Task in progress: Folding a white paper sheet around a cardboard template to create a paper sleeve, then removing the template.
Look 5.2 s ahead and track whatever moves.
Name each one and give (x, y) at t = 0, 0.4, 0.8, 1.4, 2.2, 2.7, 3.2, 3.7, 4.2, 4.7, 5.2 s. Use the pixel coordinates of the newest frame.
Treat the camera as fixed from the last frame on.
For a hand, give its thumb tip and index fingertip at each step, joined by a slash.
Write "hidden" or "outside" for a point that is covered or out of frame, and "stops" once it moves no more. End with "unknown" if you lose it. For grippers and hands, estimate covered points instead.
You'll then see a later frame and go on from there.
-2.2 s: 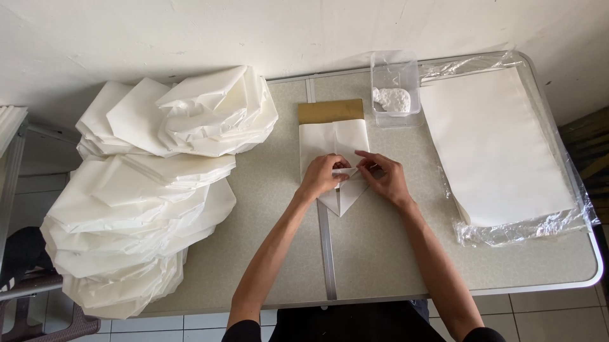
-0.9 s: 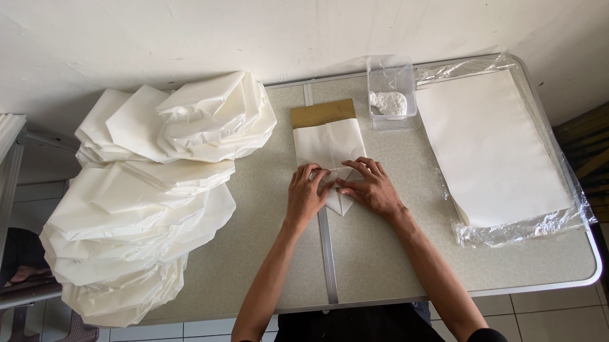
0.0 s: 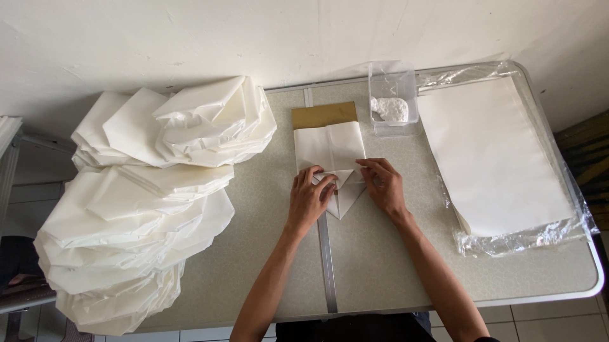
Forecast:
yellow-brown cardboard template: (324, 116) (316, 109) (314, 109) (315, 109) (315, 109) (315, 109) (316, 109) (317, 110) (312, 117) (309, 119) (308, 121)
left hand: (334, 186)/(334, 179) (335, 185)/(332, 170) (333, 184)/(334, 167) (330, 183)/(334, 167) (337, 189)/(334, 167) (335, 187)/(335, 167) (333, 185)/(335, 168) (330, 183)/(335, 171) (330, 184)/(331, 175) (334, 186)/(330, 164) (336, 189)/(332, 169)
right hand: (363, 169)/(357, 161) (374, 132)/(389, 114) (371, 129)/(388, 117) (440, 133)/(393, 125) (356, 196)/(341, 202) (350, 203)/(341, 197) (349, 200)/(338, 197) (345, 189)/(348, 159) (342, 192)/(346, 160) stops

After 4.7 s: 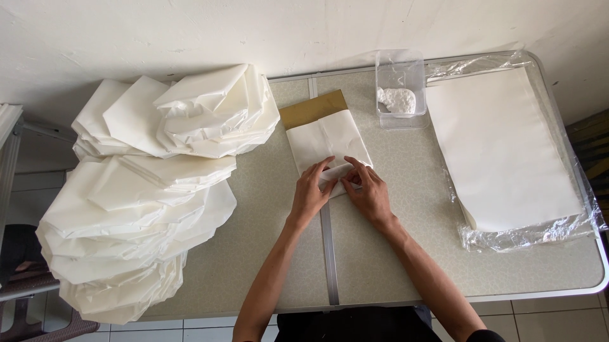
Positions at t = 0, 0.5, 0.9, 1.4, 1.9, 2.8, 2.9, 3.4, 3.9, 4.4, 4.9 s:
yellow-brown cardboard template: (313, 110) (312, 111) (332, 103) (337, 105) (331, 100) (343, 75) (341, 78) (356, 69) (360, 68) (347, 77) (328, 94)
folded white paper sleeve: (329, 152) (328, 152) (339, 149) (341, 152) (333, 149) (341, 138) (340, 140) (349, 135) (353, 135) (347, 142) (331, 156)
left hand: (337, 179)/(334, 156) (339, 182)/(336, 162) (333, 182)/(334, 180) (335, 177)/(324, 161) (321, 173)/(296, 157) (306, 165)/(308, 161) (302, 167)/(307, 171) (301, 166)/(307, 159) (314, 171)/(317, 166) (311, 175)/(312, 157) (302, 174)/(307, 169)
right hand: (345, 181)/(346, 155) (343, 180)/(348, 152) (347, 181)/(352, 154) (354, 188)/(361, 156) (364, 172)/(373, 151) (361, 173)/(397, 138) (361, 174)/(395, 140) (373, 168)/(401, 139) (379, 166)/(401, 141) (379, 167)/(399, 143) (367, 171)/(382, 145)

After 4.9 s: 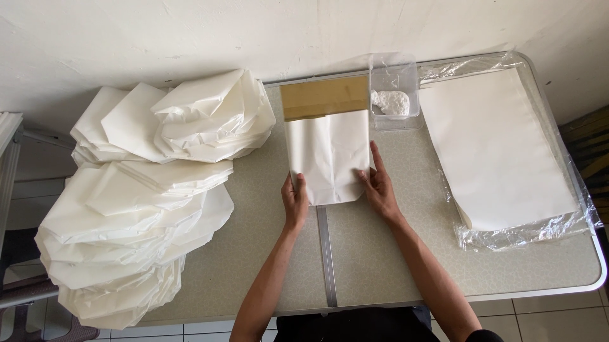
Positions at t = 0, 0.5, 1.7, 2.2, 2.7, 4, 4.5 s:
yellow-brown cardboard template: (324, 98) (307, 128) (293, 125) (281, 127) (320, 92) (283, 151) (280, 153)
folded white paper sleeve: (328, 159) (327, 178) (320, 174) (316, 168) (336, 150) (337, 162) (350, 157)
left hand: (300, 177)/(305, 172) (307, 167)/(307, 171) (275, 175)/(290, 173) (271, 178)/(281, 172) (338, 187)/(319, 165) (276, 168)/(281, 169) (251, 168)/(252, 164)
right hand: (364, 173)/(378, 147) (373, 170)/(379, 146) (361, 179)/(369, 149) (359, 180)/(366, 151) (357, 178)/(387, 139) (382, 163)/(395, 138) (396, 163)/(419, 140)

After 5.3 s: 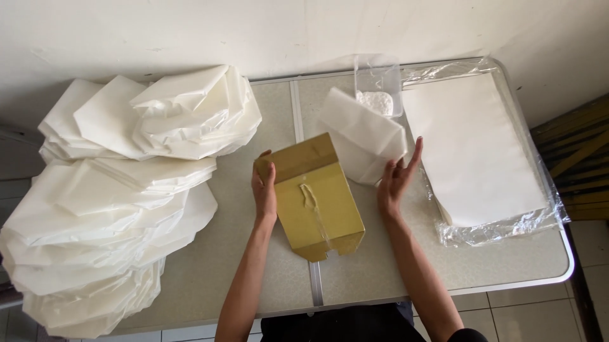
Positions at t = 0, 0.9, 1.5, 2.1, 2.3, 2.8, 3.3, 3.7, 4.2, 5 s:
yellow-brown cardboard template: (310, 198) (325, 197) (333, 186) (326, 195) (328, 197) (329, 195) (322, 190) (323, 190) (310, 202) (312, 183)
folded white paper sleeve: (364, 138) (217, 76) (185, 89) stops
white paper sheet: (472, 150) (472, 150) (472, 150) (472, 150) (472, 150) (479, 153) (475, 152) (471, 149) (431, 136) (367, 181)
left hand: (273, 160)/(267, 150) (281, 155)/(294, 148) (283, 161)/(293, 151) (289, 164)/(295, 157) (304, 173)/(299, 161) (305, 174)/(300, 159) (293, 169)/(289, 163) (292, 169)/(288, 162) (277, 170)/(281, 159) (274, 165)/(274, 157)
right hand: (393, 158)/(423, 141) (235, 102)/(207, 88) (150, 131)/(126, 99) (357, 125)/(349, 110) (410, 139)/(419, 117) (424, 143)/(425, 132) (429, 148)/(460, 131) (433, 141)/(463, 128) (363, 165)/(365, 157) (353, 167)/(349, 143)

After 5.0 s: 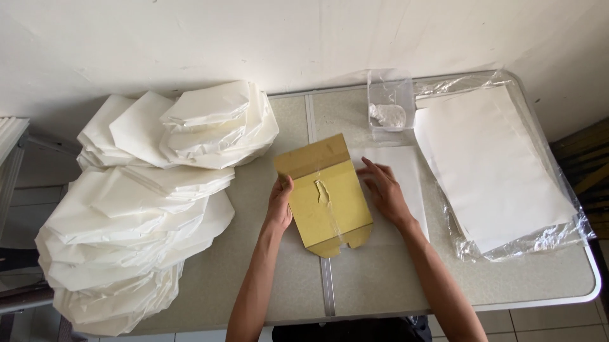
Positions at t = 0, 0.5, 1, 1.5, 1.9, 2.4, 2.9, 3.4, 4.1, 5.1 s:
yellow-brown cardboard template: (324, 196) (340, 186) (339, 182) (344, 171) (337, 170) (322, 169) (336, 173) (338, 173) (329, 174) (329, 174)
white paper sheet: (379, 195) (346, 203) (346, 203) (346, 203) (346, 203) (346, 203) (346, 202) (370, 197) (346, 205) (345, 208)
left hand: (288, 178)/(289, 170) (304, 179)/(292, 161) (311, 184)/(305, 173) (307, 183)/(304, 170) (303, 181)/(300, 171) (302, 182)/(295, 167) (304, 184)/(298, 168) (305, 182)/(302, 169) (311, 190)/(303, 168) (313, 219)/(305, 169)
right hand: (365, 180)/(361, 158) (363, 179)/(376, 149) (364, 180)/(381, 151) (361, 183)/(383, 153) (359, 184)/(380, 151) (370, 173)/(382, 150) (394, 178)/(404, 154) (386, 178)/(414, 148) (349, 191)/(342, 172) (347, 196)/(342, 171)

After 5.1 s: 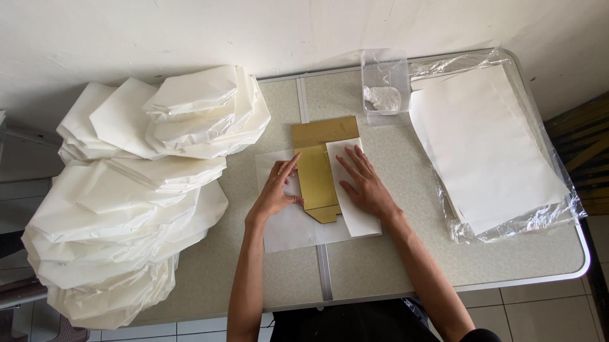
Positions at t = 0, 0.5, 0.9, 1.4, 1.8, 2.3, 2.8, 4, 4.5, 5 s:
left hand: (308, 205)/(298, 155) (308, 205)/(294, 151) (308, 205)/(297, 153) (355, 164)/(360, 138) (350, 148)/(363, 136) (351, 147)/(357, 133) (350, 161)/(360, 142) (348, 199)/(331, 162) stops
right hand: (342, 181)/(336, 156) (335, 191)/(330, 162) (335, 192)/(332, 162) (333, 194)/(334, 167) (347, 183)/(337, 160) (360, 160)/(377, 116) (367, 211)/(382, 155) (351, 192)/(350, 161) (378, 116)/(396, 88) (371, 110)/(382, 87)

